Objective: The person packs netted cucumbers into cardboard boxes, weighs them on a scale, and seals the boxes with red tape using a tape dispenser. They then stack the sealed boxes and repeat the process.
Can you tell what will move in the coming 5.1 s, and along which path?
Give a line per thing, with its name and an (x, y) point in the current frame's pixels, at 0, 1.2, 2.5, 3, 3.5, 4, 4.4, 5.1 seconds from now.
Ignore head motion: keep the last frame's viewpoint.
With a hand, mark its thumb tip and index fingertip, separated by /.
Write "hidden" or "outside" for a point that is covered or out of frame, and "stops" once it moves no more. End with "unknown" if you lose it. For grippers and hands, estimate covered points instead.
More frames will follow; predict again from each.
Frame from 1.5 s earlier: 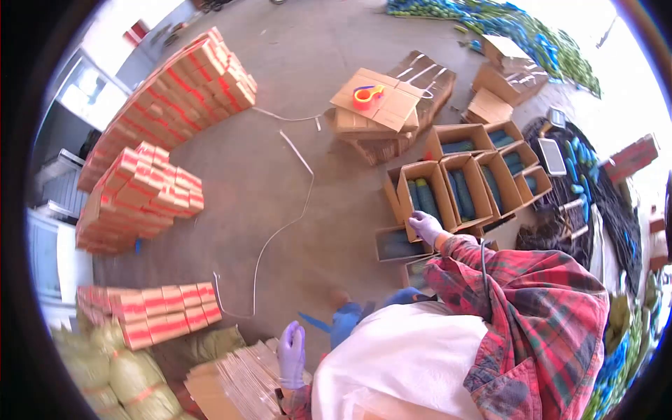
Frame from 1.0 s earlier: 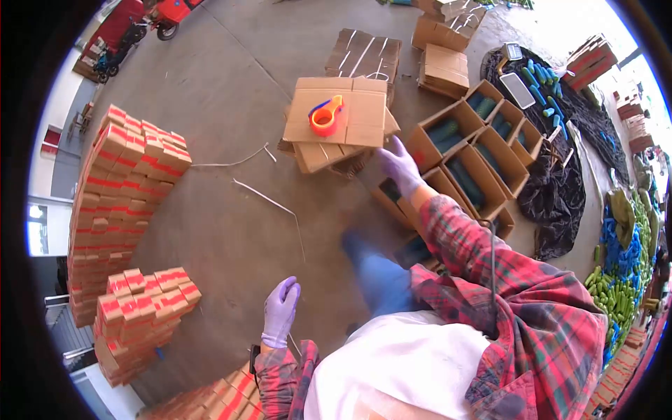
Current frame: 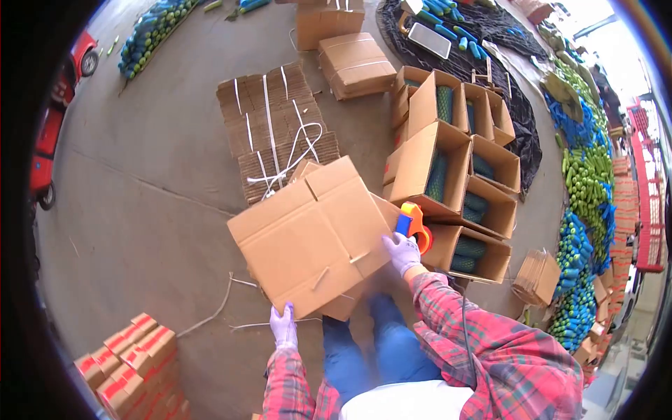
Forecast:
orange and blue tape dispenser: (413, 227) (417, 208) (395, 173) (448, 176) (360, 227) (401, 281) (399, 303) (364, 265)
cardboard box: (312, 237) (319, 256) (327, 262) (334, 262) (326, 257) (350, 264) (332, 258) (296, 283)
left hand: (290, 303)/(286, 302) (237, 308)/(228, 282) (276, 271)/(254, 254) (298, 282)/(258, 242) (338, 302)/(310, 297) (299, 243)/(286, 201) (316, 276)/(300, 245) (297, 273)/(331, 265)
right hand: (386, 239)/(397, 236) (410, 196)/(409, 213) (371, 224)/(374, 206) (481, 232)/(473, 145) (392, 269)/(387, 201) (426, 298)/(410, 265) (435, 314)/(403, 274) (401, 285)/(357, 253)

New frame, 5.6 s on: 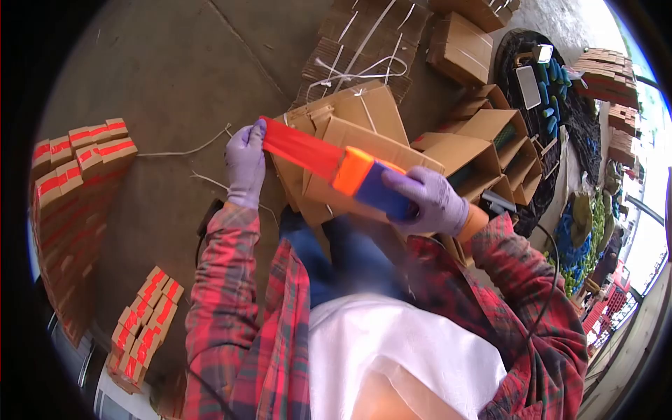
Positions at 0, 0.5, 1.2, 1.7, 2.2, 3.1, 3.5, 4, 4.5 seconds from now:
orange and blue tape dispenser: (370, 182) (377, 180) (443, 206) (464, 212) (444, 196) (454, 197) (414, 184) (453, 189) (460, 194)
cardboard box: (368, 168) (371, 169) (391, 177) (395, 173) (391, 170) (394, 181) (387, 171) (364, 168) (363, 168)
left hand: (261, 119)/(267, 133) (307, 142)/(289, 131) (341, 137)/(319, 125) (339, 137)/(322, 130) (339, 149)/(329, 136) (346, 142)/(336, 150) (339, 134)/(329, 140) (432, 190)/(443, 159) (350, 144)/(335, 145)
right hand: (400, 222)/(387, 180) (402, 209)/(389, 175) (461, 236)/(451, 204) (475, 235)/(469, 209) (448, 214)/(438, 192) (430, 221)/(431, 207) (409, 199)/(411, 195) (437, 193)/(459, 198) (445, 198)/(467, 202)

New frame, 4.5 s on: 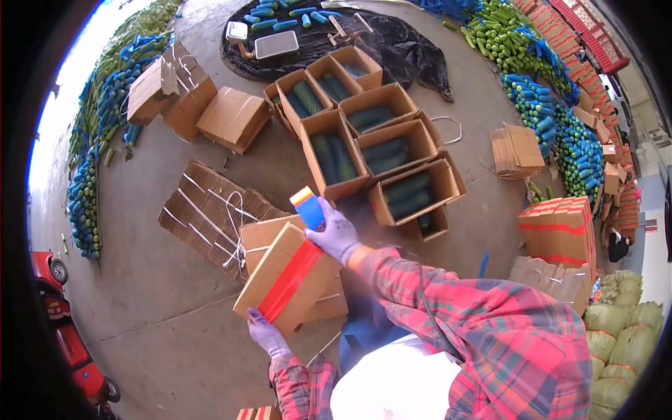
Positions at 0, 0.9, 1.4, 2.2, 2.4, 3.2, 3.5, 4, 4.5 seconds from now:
orange and blue tape dispenser: (309, 208) (349, 198) (316, 254) (239, 314) (225, 387) (290, 221) (301, 214) (246, 241) (203, 275)
cardboard box: (288, 279) (393, 104) stops
white plastic strap: hidden (297, 304) (295, 307) (272, 311) (271, 302) hidden hidden hidden hidden
white plastic strap: (261, 249) (261, 249) (261, 249) (261, 249) (261, 249) (261, 249) (265, 252) (265, 258) (305, 267)
left hand: (249, 307)/(258, 306) (301, 300)/(298, 307) (296, 303)/(300, 304) (273, 307)/(283, 309) (279, 302)/(287, 306) (271, 255)/(272, 267) (271, 250)/(275, 256) (267, 257)/(276, 260) (312, 267)/(317, 265)
right hand: (306, 229)/(322, 195) (353, 201)/(355, 178) (323, 262)/(317, 235) (246, 307)/(251, 319) (230, 344)/(230, 356) (309, 224)/(286, 207) (319, 218)/(297, 199) (262, 233)/(251, 249) (213, 273)/(194, 265)

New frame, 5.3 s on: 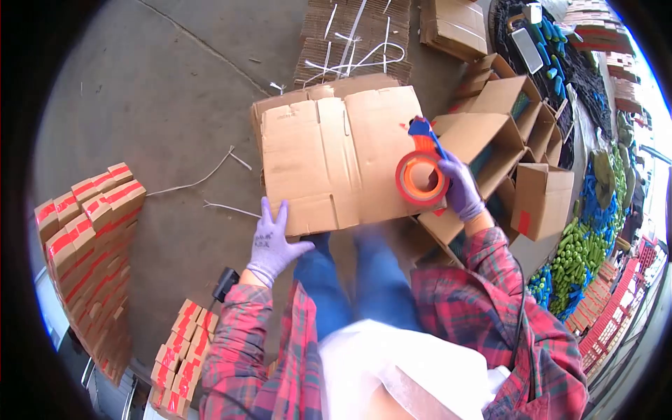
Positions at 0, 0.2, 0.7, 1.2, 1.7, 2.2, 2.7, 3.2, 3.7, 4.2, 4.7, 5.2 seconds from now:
orange and blue tape dispenser: (422, 166) (438, 165) (478, 134) (515, 137) (371, 227) (367, 273) (487, 192) (419, 161) (421, 229) (450, 194) (406, 172) (335, 171)
cardboard box: (344, 160) (346, 169) (368, 164) (372, 171) (352, 153) (348, 155) (352, 159) (374, 153) (399, 161) (368, 158) (351, 158) (351, 158)
left hand: (308, 240)/(277, 198) (293, 242)/(267, 204) (287, 184)/(292, 158) (296, 191)/(294, 177) (291, 148)/(284, 148) (293, 160)/(261, 149) (318, 195)/(299, 131) (360, 217)/(328, 211) (365, 113)/(382, 54) (362, 175)/(365, 140) (334, 159)/(362, 157) (252, 162)/(265, 163)
right hand: (443, 161)/(430, 151) (463, 161)/(450, 158) (510, 138)/(494, 136) (536, 164)/(518, 122) (403, 247)/(379, 222) (404, 284)/(382, 262) (494, 230)/(517, 182) (431, 203)/(450, 137) (435, 241)/(444, 222) (460, 233)/(471, 172) (434, 200)/(425, 143) (382, 195)/(347, 162)

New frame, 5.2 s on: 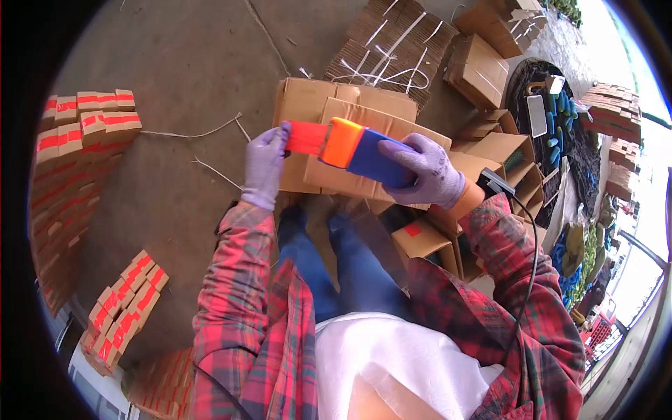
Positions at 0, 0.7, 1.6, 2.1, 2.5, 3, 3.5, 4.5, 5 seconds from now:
orange and blue tape dispenser: (362, 151) (392, 156) (498, 198) (430, 173) (448, 158) (501, 256) (462, 307) (416, 186) (468, 158)
cardboard box: (373, 147) (379, 152) (394, 160) (398, 152) (389, 154) (514, 183) (539, 256) stops
cardboard box: (336, 103) (336, 103) (336, 103) (336, 103) (336, 103) (336, 103) (336, 103) (335, 157) (340, 148)
left hand: (285, 121)/(292, 128) (343, 115)/(344, 96) (357, 139)/(343, 99) (356, 125)/(326, 88) (344, 122)/(314, 100) (480, 142)/(470, 131) (522, 263)/(532, 241) (307, 209)/(294, 152) (288, 154)/(297, 123)
right hand: (392, 185)/(378, 145) (428, 193)/(407, 153) (509, 215)/(502, 195) (434, 191)/(425, 176) (441, 168)/(443, 164) (501, 261)/(503, 262) (461, 311)/(464, 315) (434, 186)/(432, 174) (487, 171)/(471, 172)

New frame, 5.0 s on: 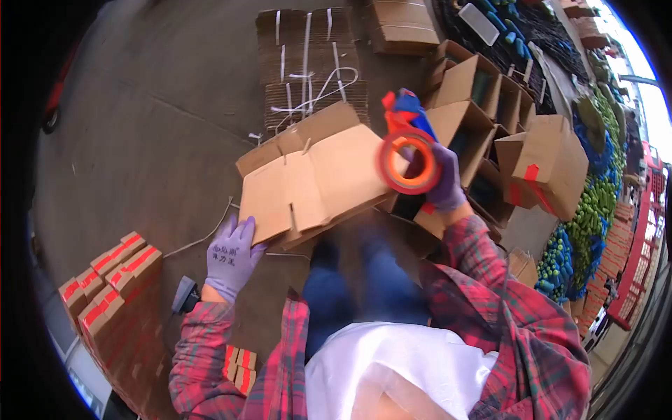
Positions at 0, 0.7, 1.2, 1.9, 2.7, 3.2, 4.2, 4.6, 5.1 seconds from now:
orange and blue tape dispenser: (407, 145) (412, 94) (462, 138) (403, 205) (419, 155) (389, 161) (303, 199) (299, 194) (398, 175)
cardboard box: (315, 187) (326, 182) (327, 179) (335, 174) (335, 180) (330, 180) (305, 185) (323, 181) (335, 180)
left hand: (261, 242)/(251, 217) (291, 200)/(247, 174) (297, 207)/(273, 157) (327, 188)/(322, 166) (320, 185)/(315, 156) (311, 167)/(277, 142) (228, 194)/(235, 193) (268, 187)/(254, 189) (278, 180)/(270, 175)
right hand: (433, 144)/(419, 155) (443, 102)/(412, 85) (458, 179)/(463, 128) (412, 240)/(423, 183) (436, 196)/(432, 134) (412, 194)/(399, 137) (348, 209)/(309, 189) (338, 205)/(302, 191) (432, 193)/(398, 168)

